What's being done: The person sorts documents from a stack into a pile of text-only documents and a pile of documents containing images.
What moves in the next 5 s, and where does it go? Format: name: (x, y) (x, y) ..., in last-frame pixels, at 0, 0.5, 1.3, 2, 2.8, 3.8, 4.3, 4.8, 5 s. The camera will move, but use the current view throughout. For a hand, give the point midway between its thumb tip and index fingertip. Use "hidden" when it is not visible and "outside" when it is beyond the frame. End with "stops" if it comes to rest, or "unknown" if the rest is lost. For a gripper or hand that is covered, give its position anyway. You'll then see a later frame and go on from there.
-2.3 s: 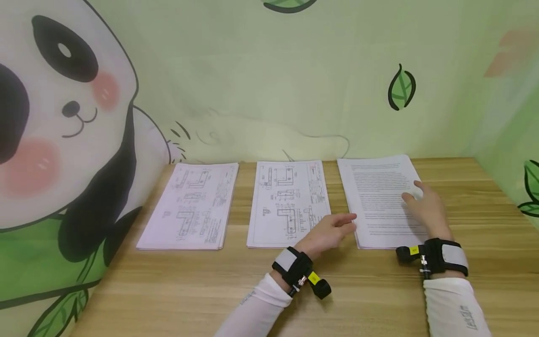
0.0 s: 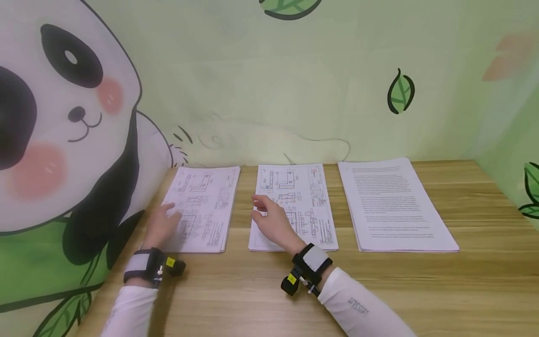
technical drawing document: (194, 208) (194, 208) (211, 207) (228, 190) (278, 177) (294, 200) (292, 206) stops
left hand: (180, 205) (176, 209) (188, 210) (195, 196) (244, 184) (259, 201) (255, 203) (251, 203) (250, 204)
right hand: (250, 201) (238, 209) (232, 213) (257, 200) (309, 181) (319, 194) stops

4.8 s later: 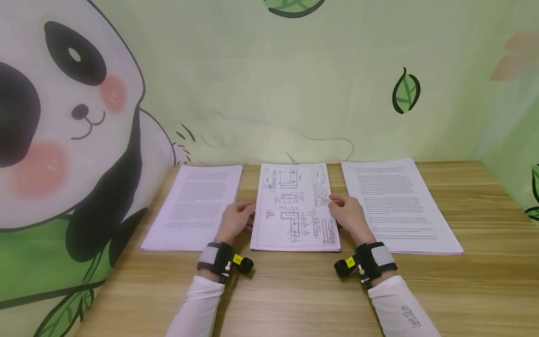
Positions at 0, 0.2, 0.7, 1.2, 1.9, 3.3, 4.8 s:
text-only document: (195, 207) (195, 207) (195, 207) (195, 207) (195, 207) (209, 206) (237, 185)
left hand: (253, 202) (252, 203) (243, 200) (211, 196) (183, 205) (187, 208) (212, 195)
right hand: (323, 197) (322, 197) (307, 191) (273, 194) (250, 203) (236, 207) (268, 199)

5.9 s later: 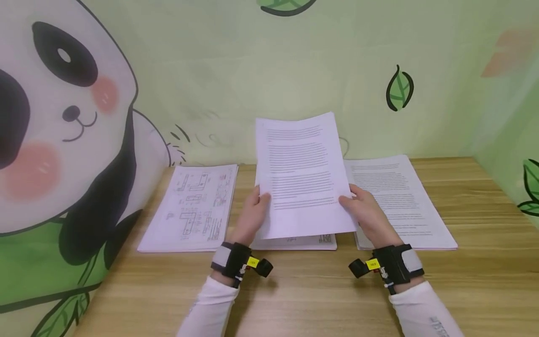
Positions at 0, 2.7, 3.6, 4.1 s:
text-only document: (302, 176) (390, 201) stops
left hand: (265, 184) (348, 219) (320, 194) (285, 184)
right hand: (331, 188) (414, 203) (371, 183) (332, 182)

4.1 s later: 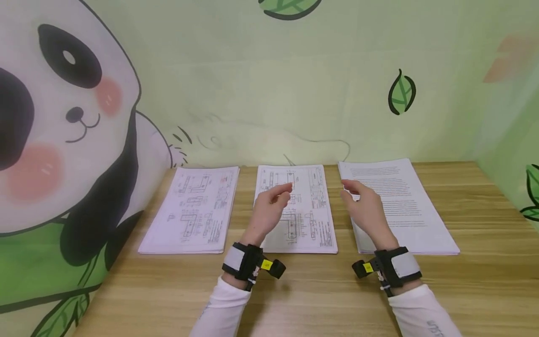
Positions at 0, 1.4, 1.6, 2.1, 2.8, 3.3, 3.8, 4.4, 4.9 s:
technical drawing document with red stamp: (192, 209) (192, 209) (192, 209) (192, 209) (196, 209) (199, 209) (201, 209) (210, 209) (212, 200)
left hand: (286, 187) (180, 205) (177, 207) (177, 212) (177, 214) (181, 214) (181, 213) (187, 211) (184, 208)
right hand: (333, 185) (254, 197) (245, 202) (233, 210) (233, 212) (233, 212) (233, 213) (234, 215) (243, 209)

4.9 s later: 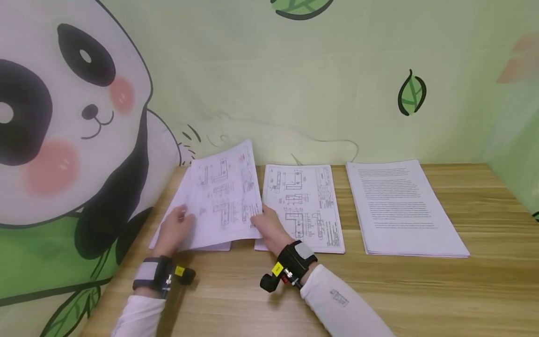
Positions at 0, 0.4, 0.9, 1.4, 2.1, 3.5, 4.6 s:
technical drawing document with red stamp: (221, 198) (230, 189) (258, 182) (294, 185) (300, 200) (300, 207) (300, 207)
left hand: (192, 205) (200, 199) (230, 190) (259, 188) (266, 201) (264, 203) (200, 197)
right hand: (250, 208) (261, 201) (290, 194) (325, 185) (325, 198) (318, 202) (271, 197)

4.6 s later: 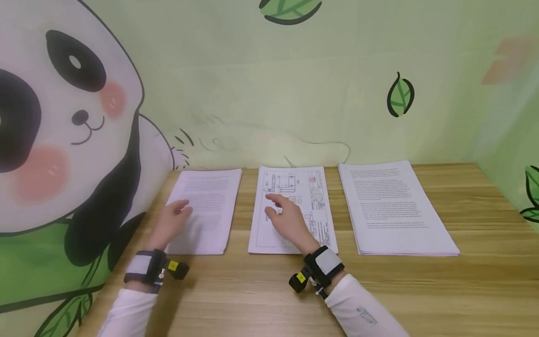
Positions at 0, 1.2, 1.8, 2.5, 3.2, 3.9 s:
text-only document: (196, 211) (196, 211) (204, 208) (212, 210) (231, 187) (276, 175)
left hand: (193, 200) (181, 211) (183, 210) (192, 211) (197, 199) (244, 190)
right hand: (264, 199) (237, 212) (239, 212) (236, 218) (257, 201) (299, 190)

